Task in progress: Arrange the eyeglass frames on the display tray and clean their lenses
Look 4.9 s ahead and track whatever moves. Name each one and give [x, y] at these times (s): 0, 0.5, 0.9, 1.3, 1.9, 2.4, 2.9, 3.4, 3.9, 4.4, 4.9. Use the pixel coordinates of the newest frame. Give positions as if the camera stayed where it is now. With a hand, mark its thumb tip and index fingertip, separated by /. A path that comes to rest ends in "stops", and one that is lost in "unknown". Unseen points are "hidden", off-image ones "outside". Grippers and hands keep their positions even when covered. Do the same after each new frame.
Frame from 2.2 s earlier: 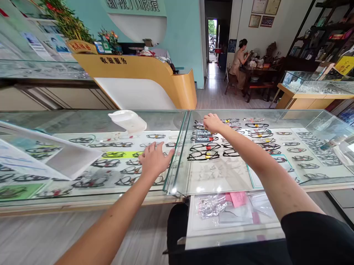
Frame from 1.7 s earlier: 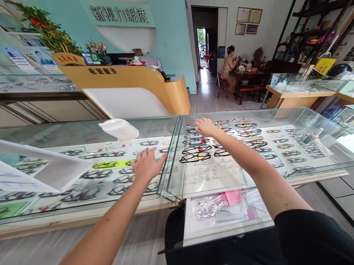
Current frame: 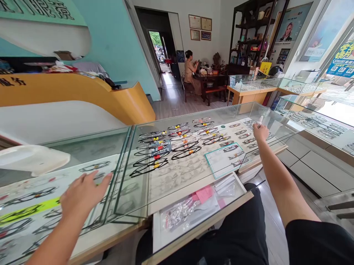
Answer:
small white spray bottle: [259, 122] [257, 121] [224, 127] [193, 139] [229, 120] [234, 126] [235, 126] [226, 130] stops
beige cleaning cloth: hidden hidden hidden [190, 164] [190, 166] [186, 171] [182, 170] [183, 167] [192, 162] [191, 162] [194, 162]
left hand: [111, 177]/[96, 173] [111, 177]/[97, 174] [111, 166]/[110, 162] [197, 166]/[195, 162] [182, 165]/[179, 161] [184, 174]/[188, 164] [184, 161]/[185, 168] [177, 157]/[185, 162] [178, 160]/[184, 163] [184, 162]/[177, 161] [189, 164]/[183, 162]
right hand: [255, 124]/[254, 128] [252, 123]/[253, 129] [216, 131]/[220, 139] [185, 145]/[192, 152] [225, 123]/[228, 127] [230, 129]/[232, 131] [230, 127]/[237, 125] [180, 164]/[192, 164] [190, 153]/[202, 153] [190, 154]/[202, 155] [194, 155]/[203, 157]

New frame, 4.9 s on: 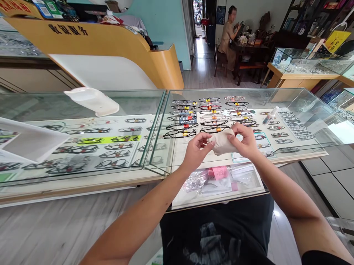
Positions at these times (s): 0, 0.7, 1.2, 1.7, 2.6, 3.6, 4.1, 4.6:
beige cleaning cloth: [223, 142] [223, 142] [221, 150] [210, 146] [224, 150] [219, 148] [214, 148] [214, 149]
left hand: [218, 142]/[212, 138] [216, 137]/[209, 139] [223, 153]/[215, 152] [203, 131]/[208, 131] [211, 144]/[216, 144] [221, 147]/[215, 141] [211, 139]/[200, 135] [203, 143]/[204, 135]
right hand: [227, 135]/[234, 139] [228, 135]/[236, 138] [220, 142]/[229, 143] [224, 160]/[222, 157] [229, 128]/[233, 134] [221, 140]/[226, 129] [251, 116]/[248, 117] [246, 123]/[242, 125]

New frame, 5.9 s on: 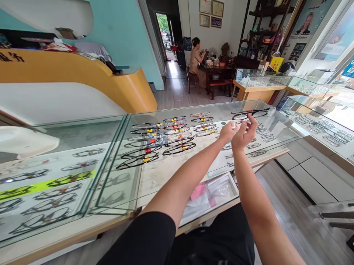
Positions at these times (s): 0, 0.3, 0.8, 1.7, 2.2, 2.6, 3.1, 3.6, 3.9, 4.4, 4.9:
small white spray bottle: [233, 126] [201, 120] [140, 152] [149, 157] [153, 158] [159, 167] [166, 165] [152, 154] [156, 156] [141, 164] [151, 163]
black round eyeglasses: [250, 114] [240, 114] [156, 151] [166, 154] [184, 153] [179, 144] [175, 138] [179, 134] [176, 140] [166, 153] [164, 160]
left hand: [238, 127]/[237, 127] [210, 120]/[206, 124] [170, 148]/[170, 148] [171, 151]/[171, 154] [164, 151]/[167, 150] [171, 159]/[176, 149] [176, 160]/[181, 154] [175, 157]/[164, 153] [170, 152]/[171, 147] [140, 144]/[164, 166] [161, 150]/[168, 164]
right hand: [246, 122]/[248, 112] [237, 123]/[238, 113] [173, 147]/[174, 151] [176, 155]/[185, 155] [197, 151]/[200, 151] [195, 139]/[198, 143] [196, 137]/[195, 141] [202, 131]/[206, 135] [189, 140]/[198, 142] [178, 153]/[187, 153] [174, 159]/[183, 158]

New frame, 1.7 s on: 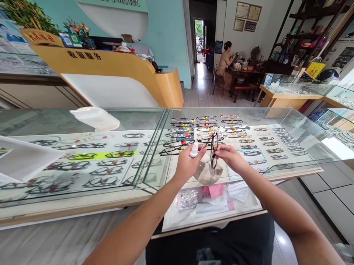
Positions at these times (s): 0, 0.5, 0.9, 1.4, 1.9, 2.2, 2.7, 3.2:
small white spray bottle: [194, 150] [197, 152] [204, 161] [207, 160] [199, 147] [202, 150] [195, 155] [198, 156]
black round eyeglasses: [214, 150] [230, 153] [236, 146] [242, 140] [252, 139] [236, 142] [220, 151] [216, 157]
left hand: [206, 148]/[204, 150] [200, 146]/[201, 146] [206, 155]/[211, 147] [208, 157]/[213, 152] [210, 154]/[200, 148] [209, 149]/[205, 144] [187, 137]/[199, 160] [201, 145]/[201, 159]
right hand: [212, 152]/[217, 153] [230, 152]/[232, 153] [233, 141]/[232, 145] [236, 139]/[231, 142] [244, 134]/[243, 138] [229, 141]/[232, 143] [217, 151]/[220, 152] [213, 156]/[216, 157]

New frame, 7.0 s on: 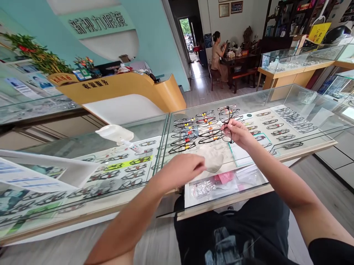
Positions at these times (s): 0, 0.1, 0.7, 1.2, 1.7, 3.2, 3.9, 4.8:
beige cleaning cloth: [212, 158] [212, 158] [212, 158] [210, 159] [195, 145] [193, 79] [195, 81] [201, 84]
black round eyeglasses: [227, 124] [226, 125] [223, 128] [223, 134] [219, 120] [209, 70] [204, 66] [202, 61]
left hand: [202, 161]/[198, 166] [200, 157]/[198, 160] [204, 156]/[201, 149] [207, 152]/[201, 147] [200, 132]/[194, 129] [200, 79]/[196, 77] [205, 80]/[193, 75] [211, 77]/[210, 82]
right hand: [227, 125]/[230, 128] [226, 125]/[229, 128] [223, 129]/[227, 131] [223, 135]/[228, 137] [218, 119]/[224, 123] [202, 67]/[207, 76] [199, 66]/[206, 77] [200, 59]/[205, 74]

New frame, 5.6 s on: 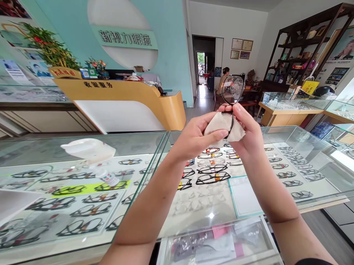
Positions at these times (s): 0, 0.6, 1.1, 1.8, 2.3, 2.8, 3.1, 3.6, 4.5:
beige cleaning cloth: [226, 127] [221, 131] [221, 128] [226, 131] [225, 127] [221, 131] [222, 134] [203, 126] [210, 122]
black round eyeglasses: [232, 103] [229, 104] [231, 103] [234, 104] [231, 105] [228, 107] [230, 106] [215, 124] [220, 120]
left hand: [233, 130]/[229, 126] [231, 122]/[220, 137] [236, 127]/[228, 122] [238, 123]/[228, 134] [240, 127]/[228, 124] [227, 114]/[223, 122] [225, 111]/[222, 126] [196, 96]/[206, 113] [221, 113]/[218, 111]
right hand: [231, 98]/[229, 111] [229, 102]/[228, 113] [232, 103]/[229, 113] [234, 102]/[231, 112] [230, 104]/[229, 114] [225, 106]/[225, 119] [228, 104]/[229, 116] [211, 121]/[217, 129] [217, 114]/[225, 128]

